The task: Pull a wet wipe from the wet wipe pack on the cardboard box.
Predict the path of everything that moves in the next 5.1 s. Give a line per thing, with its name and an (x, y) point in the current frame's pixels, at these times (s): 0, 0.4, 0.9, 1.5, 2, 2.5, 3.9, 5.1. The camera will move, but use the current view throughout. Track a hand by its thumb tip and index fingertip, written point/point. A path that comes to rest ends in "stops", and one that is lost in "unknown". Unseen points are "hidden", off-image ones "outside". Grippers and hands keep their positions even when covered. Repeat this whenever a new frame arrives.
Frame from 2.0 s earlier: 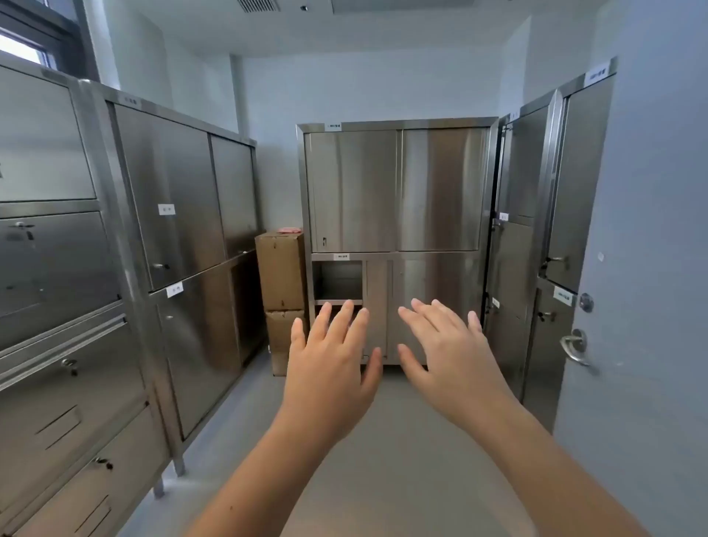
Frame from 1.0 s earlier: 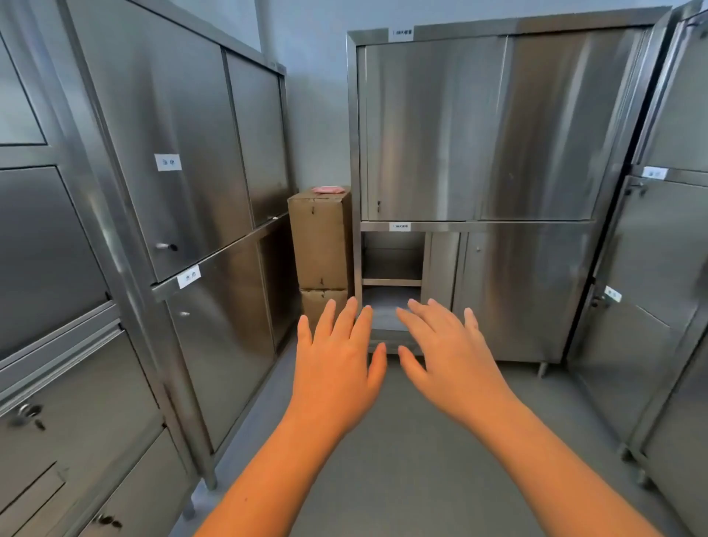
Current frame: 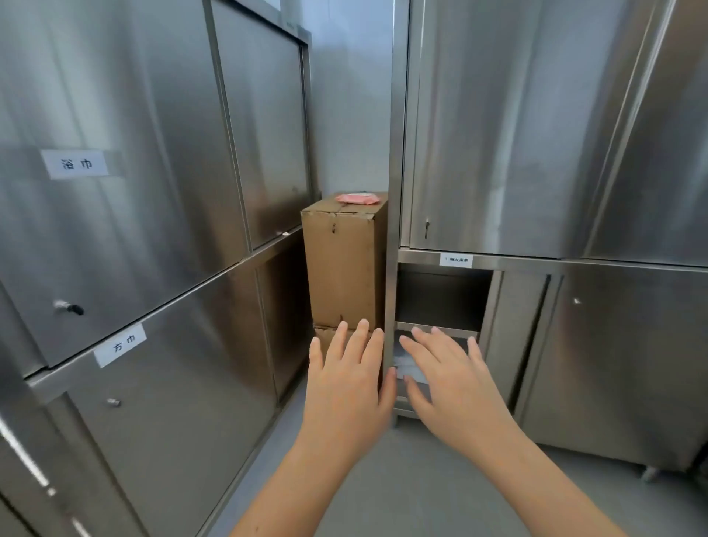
left hand: (388, 381)/(377, 346) (326, 286)/(322, 264) (305, 251)/(304, 234) (341, 216)/(339, 205) (344, 208)/(344, 200) (349, 192)/(352, 184) (353, 195)/(356, 191) (353, 197)/(355, 193)
right hand: (400, 375)/(397, 332) (334, 285)/(335, 262) (312, 253)/(313, 237) (346, 215)/(346, 203) (347, 208)/(349, 199) (351, 194)/(354, 187) (354, 195)/(353, 194) (355, 197)/(351, 196)

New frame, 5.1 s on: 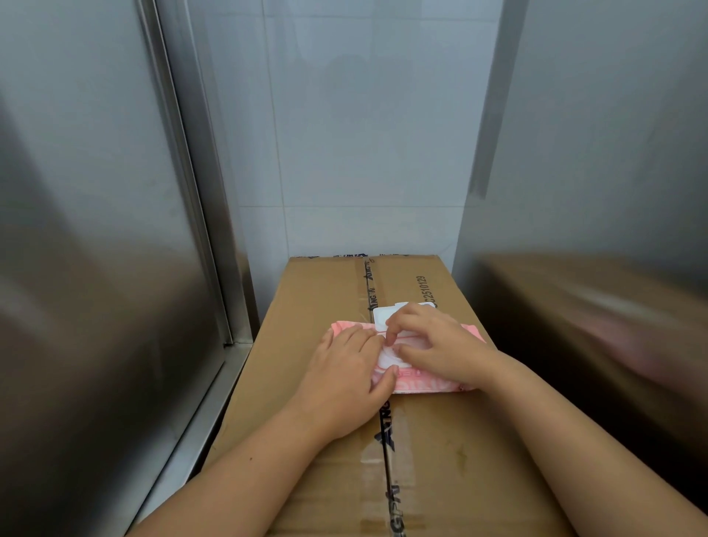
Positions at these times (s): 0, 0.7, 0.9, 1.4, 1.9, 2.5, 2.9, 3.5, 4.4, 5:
white wet wipe: hidden hidden hidden hidden hidden hidden hidden hidden (381, 286) (367, 304)
left hand: (396, 358)/(391, 325) (395, 358)/(391, 324) (396, 358)/(391, 323) (397, 358)/(391, 321) (395, 355)/(391, 318) (406, 349)/(415, 329) (408, 339)/(422, 339) (411, 333)/(424, 339) (347, 269)/(356, 269) (338, 287)/(346, 288)
right hand: (394, 344)/(385, 345) (379, 345)/(389, 351) (381, 346)/(391, 348) (388, 341)/(396, 350) (410, 325)/(415, 331) (434, 317)/(439, 323) (436, 318)/(442, 322) (435, 318)/(440, 323) (421, 319)/(424, 324) (394, 346)/(386, 346)

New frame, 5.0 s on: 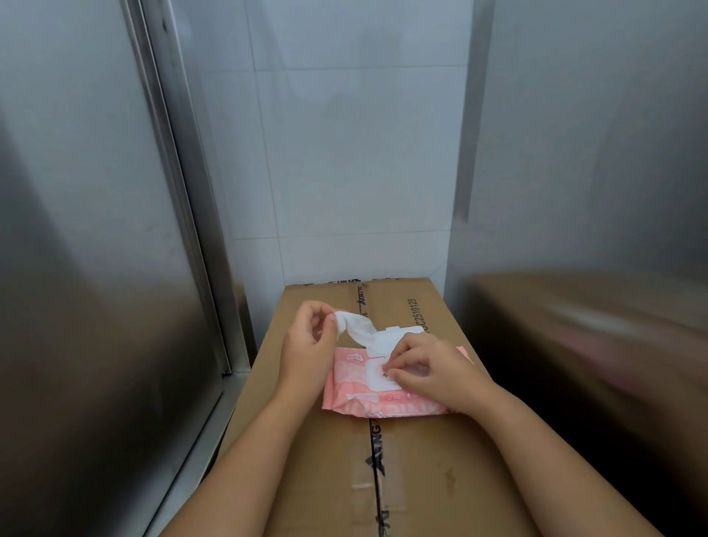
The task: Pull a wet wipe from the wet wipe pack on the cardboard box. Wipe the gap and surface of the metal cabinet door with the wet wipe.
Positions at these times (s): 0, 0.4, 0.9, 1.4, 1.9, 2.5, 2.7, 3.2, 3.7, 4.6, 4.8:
white wet wipe: (357, 329) (366, 334) (370, 338) (399, 323) (416, 368) outside hidden hidden hidden hidden hidden
pink wet wipe pack: (394, 383) (395, 384) (408, 379) (408, 379) (408, 379) (408, 379) (408, 379) (408, 379) hidden hidden hidden
left hand: (329, 314)/(336, 315) (337, 319)/(344, 322) (341, 324)/(348, 327) (362, 305)/(370, 308) (431, 401)/(408, 350) outside unknown
right hand: (385, 368)/(378, 369) (379, 378)/(373, 376) (384, 357)/(390, 355) (388, 328)/(387, 309) (427, 368)/(415, 356) outside unknown

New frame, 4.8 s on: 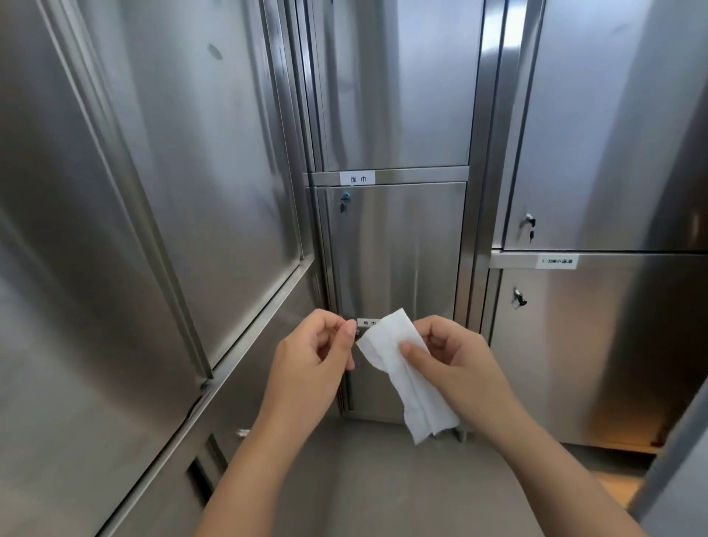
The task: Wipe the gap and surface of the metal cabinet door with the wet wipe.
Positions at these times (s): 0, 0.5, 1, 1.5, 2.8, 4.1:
white wet wipe: (407, 374) (433, 258) (369, 213) (335, 190) (269, 77) (263, 72)
left hand: (351, 321)/(355, 336) (400, 238)/(401, 240) (347, 201)/(348, 200) (314, 181)/(315, 179) (259, 72)/(249, 52) (259, 68)/(247, 47)
right hand: (400, 344)/(397, 351) (426, 242)/(425, 243) (367, 203)/(365, 203) (333, 181)/(330, 179) (267, 63)/(271, 57) (266, 60)/(262, 53)

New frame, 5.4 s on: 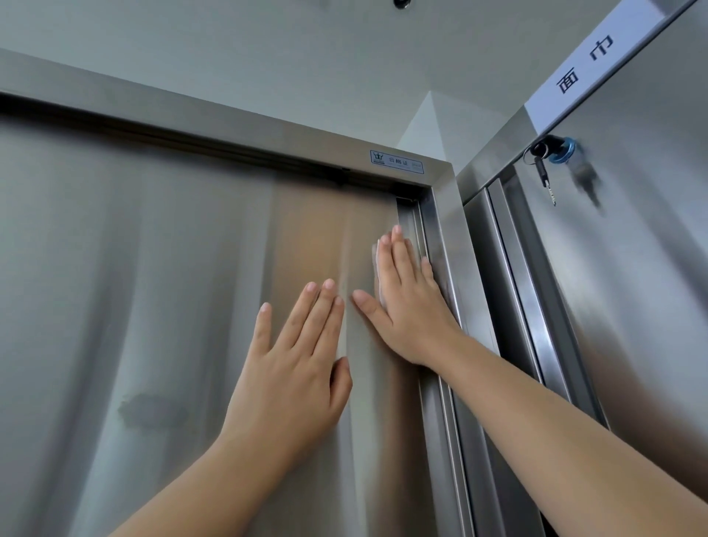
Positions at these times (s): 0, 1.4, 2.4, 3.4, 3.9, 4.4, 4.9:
white wet wipe: (379, 271) (378, 225) (387, 345) (400, 470) (403, 493) outside outside
left hand: (338, 355)/(328, 304) (338, 354)/(328, 306) (336, 353)/(325, 303) (328, 482)/(326, 401) outside/(341, 447) outside/(347, 506) outside
right hand: (355, 288)/(386, 232) (349, 233)/(382, 188) (354, 376)/(395, 295) (365, 521)/(409, 413) outside/(414, 437) outside/(419, 484) outside

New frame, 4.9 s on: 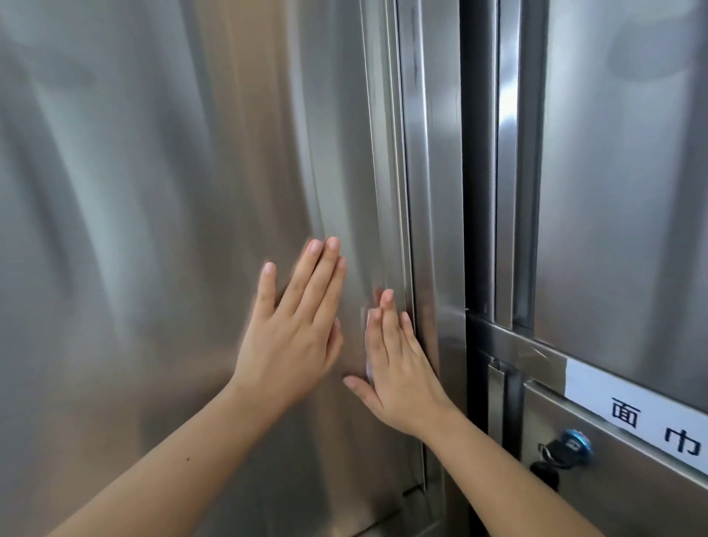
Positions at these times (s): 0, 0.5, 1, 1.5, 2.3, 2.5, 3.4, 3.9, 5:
white wet wipe: (370, 338) (373, 386) (377, 453) (377, 470) (377, 499) (382, 473) (348, 201) (334, 35) (346, 37)
left hand: (327, 306)/(331, 249) (328, 336)/(339, 285) (328, 376)/(345, 325) (327, 378)/(347, 327) (326, 377)/(345, 326) (324, 377)/(345, 325) (284, 202)/(285, 141) (274, 111)/(262, 45) (268, 109)/(258, 46)
right hand: (347, 366)/(381, 301) (350, 406)/(383, 345) (363, 467)/(392, 408) (363, 485)/(392, 425) (364, 511)/(397, 449) (362, 488)/(397, 430) (317, 226)/(365, 158) (307, 66)/outside (349, 87)/(350, 47)

